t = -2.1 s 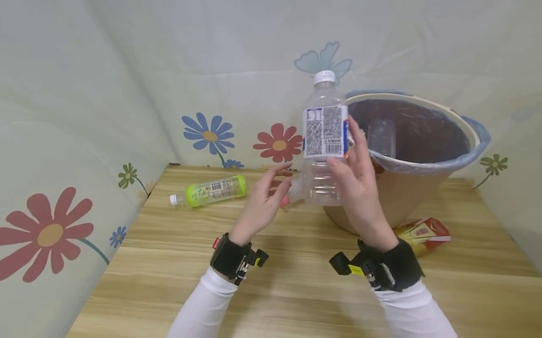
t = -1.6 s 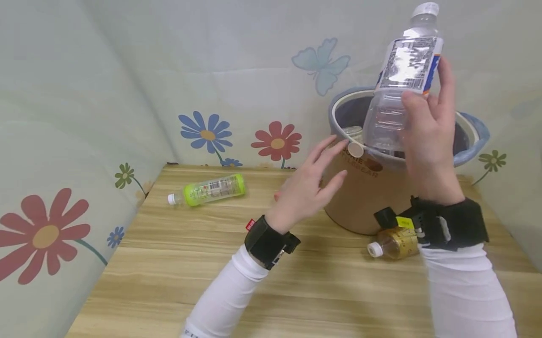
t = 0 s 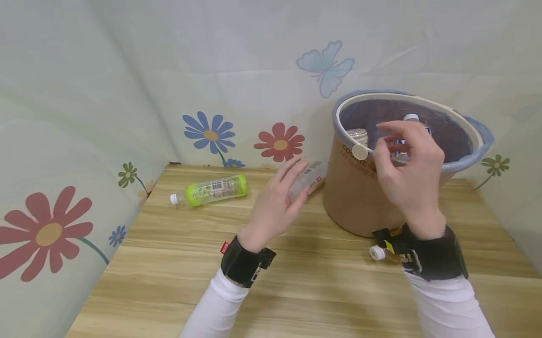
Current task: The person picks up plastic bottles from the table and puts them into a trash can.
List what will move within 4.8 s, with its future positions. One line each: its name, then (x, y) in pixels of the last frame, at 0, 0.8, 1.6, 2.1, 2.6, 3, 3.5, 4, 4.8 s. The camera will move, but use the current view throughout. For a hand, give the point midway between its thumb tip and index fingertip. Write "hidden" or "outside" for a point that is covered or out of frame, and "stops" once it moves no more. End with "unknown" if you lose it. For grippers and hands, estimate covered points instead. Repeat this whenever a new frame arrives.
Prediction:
green-label bottle: (211, 192) (211, 192) (211, 192) (212, 189) (225, 203) (235, 214) (235, 221) (240, 217) (263, 186)
left hand: (312, 175) (260, 182) (229, 184) (223, 188) (236, 200) (248, 209) (252, 221) (253, 216) (272, 182)
right hand: (384, 135) (314, 193) (300, 198) (299, 199) (302, 197) (303, 196) (303, 197) (303, 197) (296, 195)

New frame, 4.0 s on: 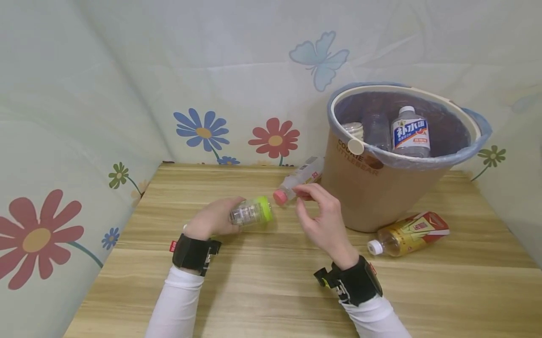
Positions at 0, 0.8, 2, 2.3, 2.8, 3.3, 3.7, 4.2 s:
green-label bottle: (234, 217) (257, 185) (289, 186) (292, 186) (295, 184) (302, 179) (318, 153) (396, 68)
left hand: (249, 214) (267, 179) (271, 171) (272, 173) (273, 181) (277, 183) (298, 182) (337, 166)
right hand: (299, 194) (291, 193) (296, 186) (297, 185) (300, 184) (309, 179) (323, 152) (396, 68)

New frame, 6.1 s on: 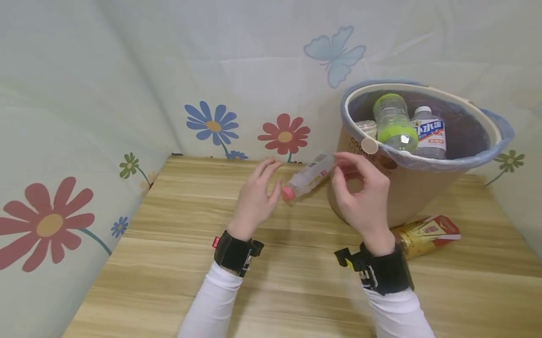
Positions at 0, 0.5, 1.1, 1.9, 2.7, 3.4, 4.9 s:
pale bottle with pink cap: (310, 176) (310, 176) (310, 176) (314, 173) (287, 193) (281, 204) (283, 196)
left hand: (285, 171) (282, 179) (294, 178) (319, 174) (286, 195) (284, 204) (285, 196)
right hand: (339, 163) (313, 187) (318, 187) (325, 185) (321, 185) (322, 184) (325, 182)

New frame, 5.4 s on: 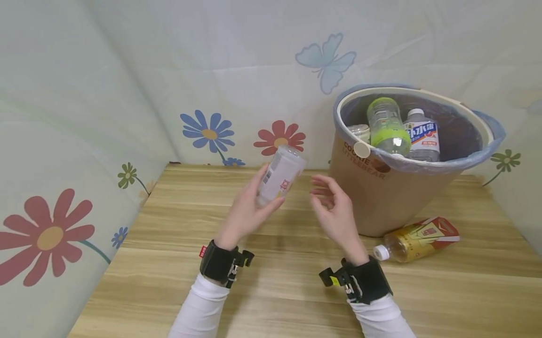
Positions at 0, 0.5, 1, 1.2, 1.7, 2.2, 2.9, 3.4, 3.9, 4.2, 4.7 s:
pale bottle with pink cap: (277, 180) (283, 182) (288, 185) (293, 186) (295, 188) (296, 195) (303, 191) (334, 150) (427, 91) (468, 75) (429, 121)
left hand: (280, 181) (285, 179) (290, 179) (291, 179) (289, 180) (281, 183) (275, 180) (307, 167) (365, 168) (365, 170) (354, 173)
right hand: (315, 186) (306, 184) (306, 184) (306, 183) (305, 185) (302, 187) (308, 181) (344, 137) (436, 81) (465, 69) (445, 98)

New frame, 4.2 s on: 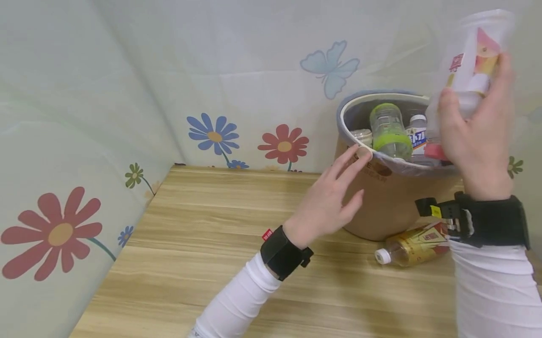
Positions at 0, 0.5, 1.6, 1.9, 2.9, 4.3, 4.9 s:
pale bottle with pink cap: (467, 82) (430, 126) stops
red and gold label bottle: (419, 245) (419, 245) (419, 245) (419, 245) (419, 245) (398, 253) (318, 250)
left hand: (367, 173) (356, 176) (307, 194) (310, 206) (313, 217) (311, 218) (292, 206)
right hand: (465, 76) (446, 104) (338, 193) (323, 199) (346, 228) (399, 253) (315, 246)

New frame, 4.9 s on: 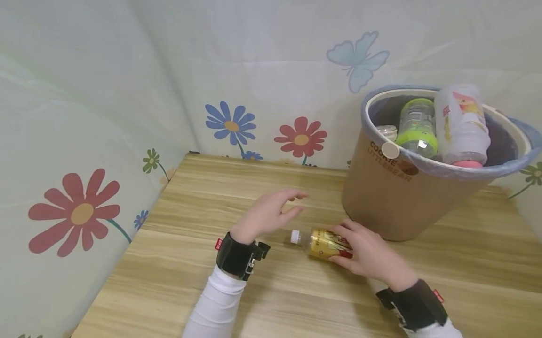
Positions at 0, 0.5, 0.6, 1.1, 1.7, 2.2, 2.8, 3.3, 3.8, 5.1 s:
red and gold label bottle: (337, 246) (317, 237) (317, 238) (321, 238) (321, 238) (305, 204) (325, 190) (330, 197) (333, 203) (344, 178)
left hand: (309, 201) (310, 208) (312, 214) (322, 236) (322, 235) (307, 203) (322, 187) (326, 190) (317, 189) (310, 190)
right hand: (330, 243) (319, 230) (323, 225) (343, 212) (346, 209) (353, 200) (342, 196) (342, 196) (340, 198) (344, 169)

